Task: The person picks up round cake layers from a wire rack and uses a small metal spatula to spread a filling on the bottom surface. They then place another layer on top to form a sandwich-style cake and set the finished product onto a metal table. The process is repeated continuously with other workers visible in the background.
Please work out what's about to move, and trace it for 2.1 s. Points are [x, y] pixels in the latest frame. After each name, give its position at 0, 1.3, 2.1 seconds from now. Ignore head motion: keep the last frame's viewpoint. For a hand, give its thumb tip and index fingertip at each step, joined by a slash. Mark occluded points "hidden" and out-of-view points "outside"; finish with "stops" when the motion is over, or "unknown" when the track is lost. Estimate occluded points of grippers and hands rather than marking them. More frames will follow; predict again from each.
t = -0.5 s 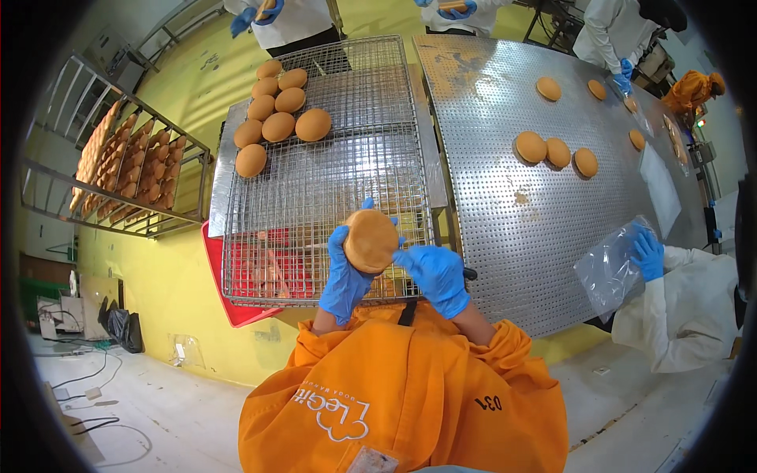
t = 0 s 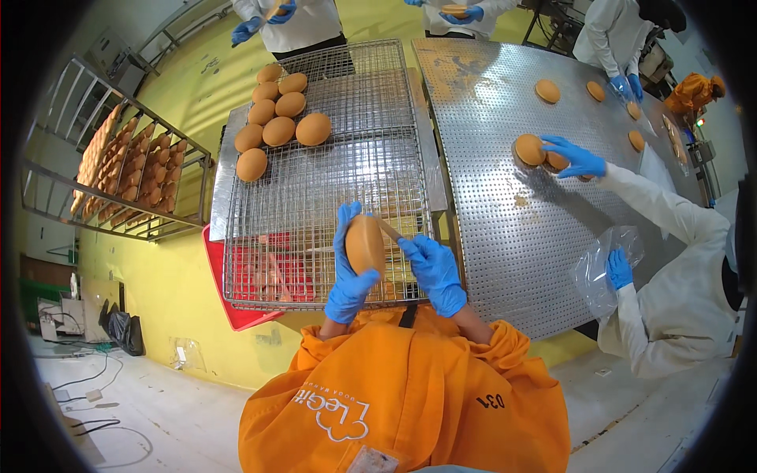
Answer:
round golden cake: [364, 246] [518, 187] [518, 187]
round golden cake: [251, 164] [254, 168] [334, 220]
small metal spatula: [396, 236] [479, 266] hidden
left hand: [374, 256]/[345, 205] [288, 151]/[261, 134] [286, 232]/[321, 178]
right hand: [398, 247]/[409, 258] [495, 223]/[479, 223] [379, 250]/[388, 251]

